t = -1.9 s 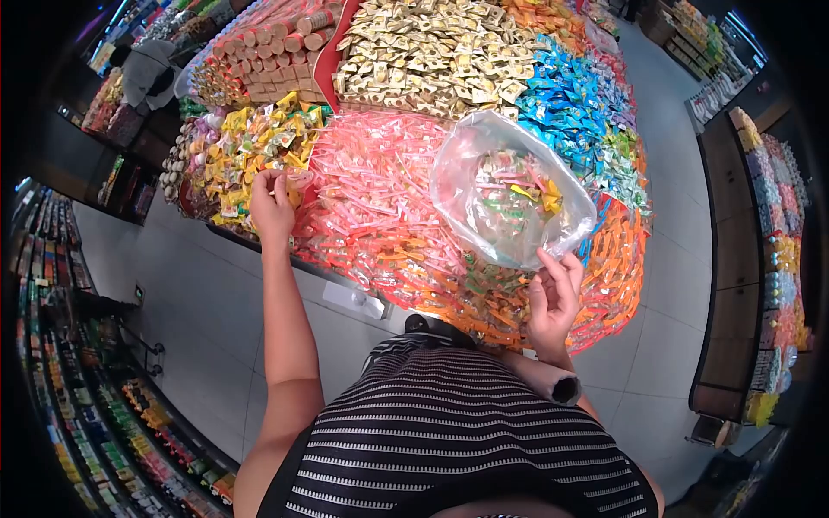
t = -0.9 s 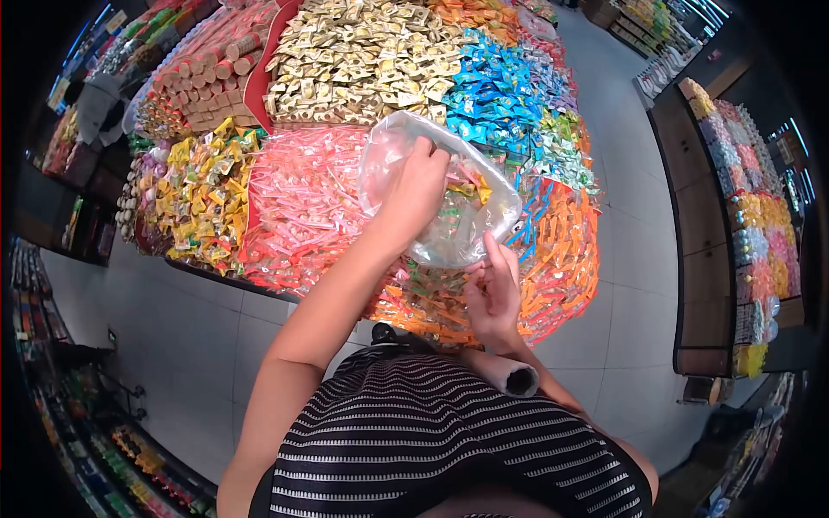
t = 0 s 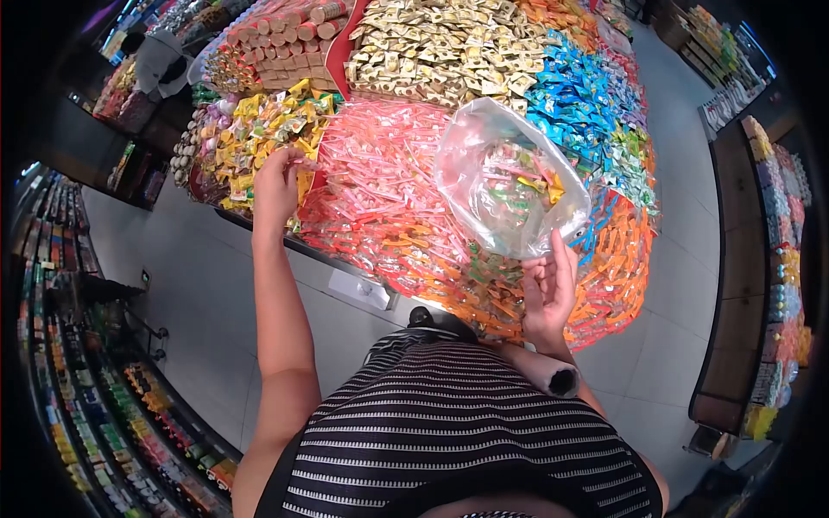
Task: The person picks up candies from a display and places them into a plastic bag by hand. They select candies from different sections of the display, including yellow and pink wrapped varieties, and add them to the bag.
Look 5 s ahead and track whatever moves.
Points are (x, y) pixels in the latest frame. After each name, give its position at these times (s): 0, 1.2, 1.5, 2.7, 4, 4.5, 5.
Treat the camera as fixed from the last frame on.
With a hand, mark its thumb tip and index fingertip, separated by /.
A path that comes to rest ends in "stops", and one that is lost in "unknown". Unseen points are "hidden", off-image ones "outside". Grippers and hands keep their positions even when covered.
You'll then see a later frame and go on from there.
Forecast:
left hand: (294, 163)/(298, 153) (466, 196)/(482, 184) (509, 167)/(514, 154) (314, 171)/(323, 159) (323, 182)/(324, 172) (340, 168)/(340, 163) (494, 206)/(508, 197)
right hand: (531, 275)/(553, 232) (583, 218)/(600, 175) (540, 204)/(560, 159) (548, 201)/(561, 166) (548, 200)/(562, 167) (547, 199)/(563, 166) (553, 195)/(574, 166)

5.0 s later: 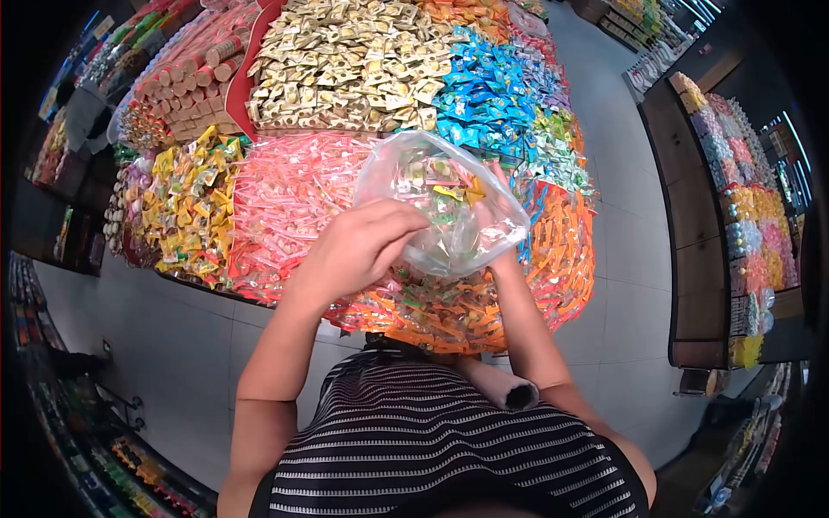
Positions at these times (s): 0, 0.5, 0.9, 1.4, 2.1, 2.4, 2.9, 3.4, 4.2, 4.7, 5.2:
pink wrapped candy: hidden hidden hidden (296, 252) (241, 245) (239, 244) (239, 239) (241, 235) (242, 240) (257, 245) hidden
left hand: (409, 237)/(421, 225) (418, 205)/(432, 176) (407, 262)/(423, 235) (294, 259)/(277, 238) (241, 250)/(227, 247) (237, 253)/(222, 230) (236, 245)/(231, 222) (240, 237)/(233, 220) (234, 240)/(233, 217) (258, 252)/(258, 235) (250, 243)/(253, 221)

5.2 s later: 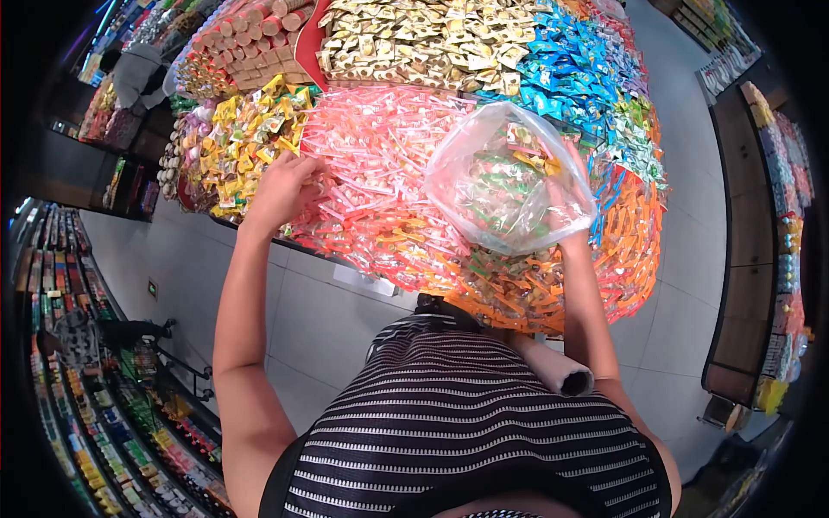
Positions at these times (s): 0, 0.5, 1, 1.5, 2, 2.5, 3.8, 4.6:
clear plastic bag: (509, 179) (510, 178) (509, 178) (521, 179) (528, 188) (524, 195) (506, 194) (507, 194)
pink wrapped candy: hidden hidden hidden hidden hidden (468, 206) (288, 188) (312, 188)
left hand: (315, 191)/(320, 169) (323, 184)/(319, 170) (325, 191)/(325, 176) (490, 189)/(507, 176) (508, 161)/(516, 150) (467, 189)/(476, 164) (272, 173)/(278, 167) (318, 187)/(316, 174)
right hand: (548, 178)/(568, 144) (549, 178)/(567, 145) (548, 179)/(568, 144) (542, 190)/(556, 158) (549, 179)/(565, 144) (547, 178)/(561, 144) stops

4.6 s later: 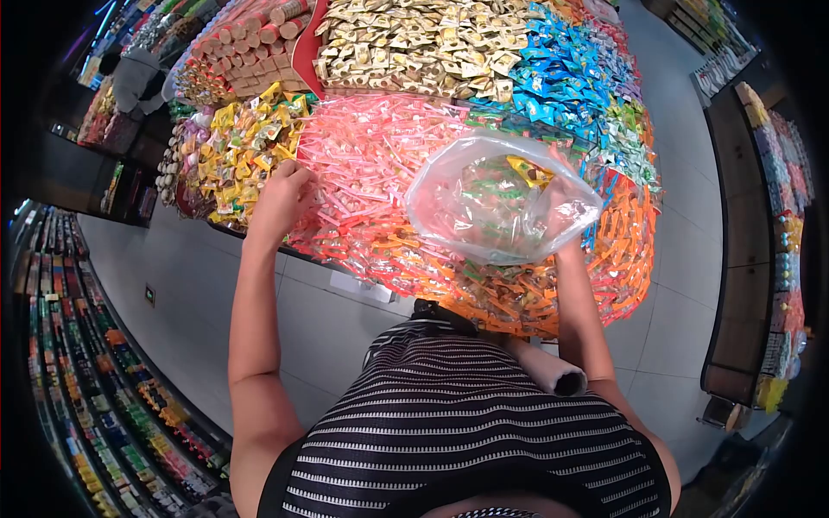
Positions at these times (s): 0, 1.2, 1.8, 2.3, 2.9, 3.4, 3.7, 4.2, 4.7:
clear plastic bag: (500, 199) (499, 197) (525, 190) (527, 190) (512, 184) stops
left hand: (314, 194)/(313, 181) (348, 196)/(362, 182) (523, 166)/(529, 154) (527, 170)/(540, 157) (298, 178)/(301, 167) (330, 177)/(333, 167) (355, 185)/(364, 170) (376, 192)/(382, 183) (365, 181)/(369, 176)
right hand: (544, 177)/(549, 149) (549, 178)/(550, 152) (549, 190)/(552, 170) (549, 177)/(549, 156) stops

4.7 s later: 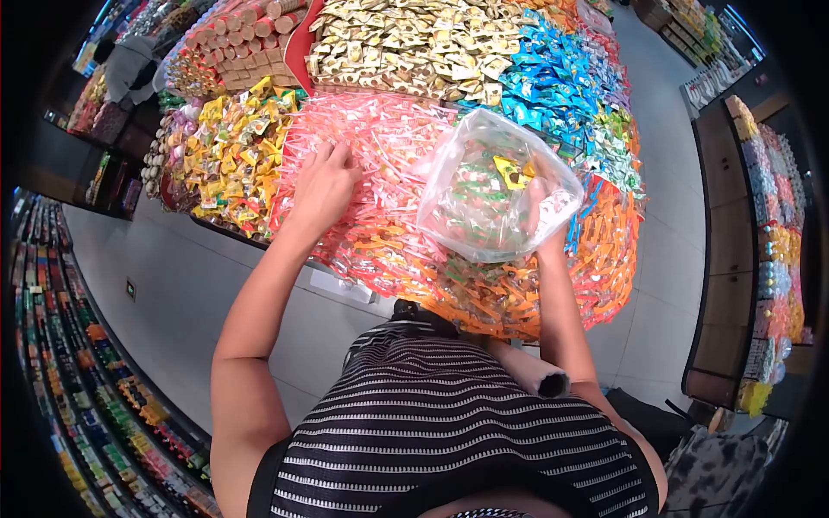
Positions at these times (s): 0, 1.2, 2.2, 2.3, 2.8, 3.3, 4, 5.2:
clear plastic bag: (497, 186) (514, 178) (608, 147) (589, 149) (533, 164) (525, 177) (532, 184) (509, 184)
yellow wrapped candy: hidden (511, 194) (389, 187) (375, 188) (266, 133) hidden hidden hidden
yellow wrapped candy: hidden hidden hidden hidden (535, 170) (534, 174) (535, 169) (246, 114)
left hand: (351, 178)/(355, 174) (501, 203)/(511, 181) (375, 198)/(388, 174) (370, 198)/(378, 174) (271, 140)/(263, 127) (481, 200)/(495, 189) (526, 179)/(535, 168) (257, 121)/(251, 120)
right hand: (535, 180)/(536, 160) (536, 180)/(539, 160) (643, 172)/(626, 149) (632, 175)/(616, 154) (593, 179)/(584, 154) (557, 191)/(556, 169) (550, 202)/(550, 179) (529, 203)/(547, 180)

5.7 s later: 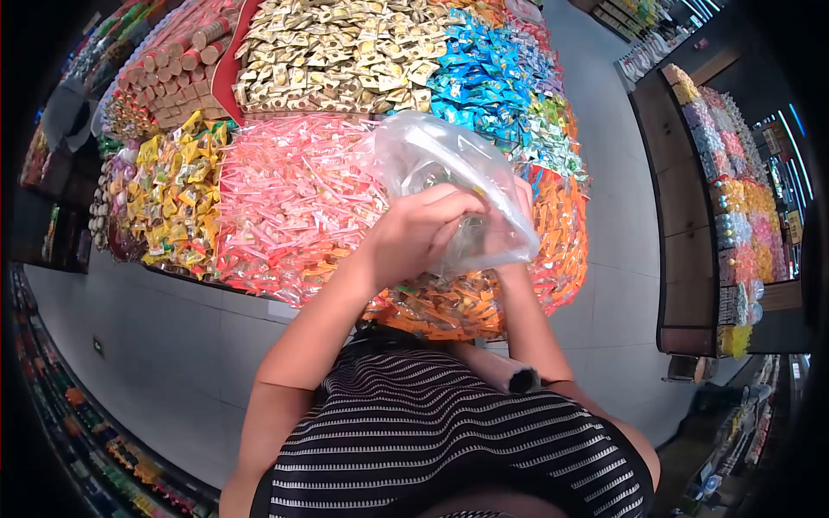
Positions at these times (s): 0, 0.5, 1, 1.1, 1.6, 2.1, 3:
clear plastic bag: (460, 188) (439, 193) (426, 187) (418, 193) (441, 181) (441, 187) (465, 179)
yellow wrapped candy: hidden hidden (446, 178) (437, 180) (372, 281) (181, 145) hidden
left hand: (457, 217)/(475, 209) (457, 209)/(463, 181) (438, 205)/(444, 154) (431, 207)/(439, 152) (363, 305)/(378, 271) (191, 148)/(174, 138) (377, 129)/(364, 102)
right hand: (478, 201)/(489, 177) (466, 208)/(480, 185) (472, 201)/(481, 173) (466, 204)/(475, 174) (502, 182)/(515, 169) (496, 208)/(511, 172) (558, 200)/(582, 196)

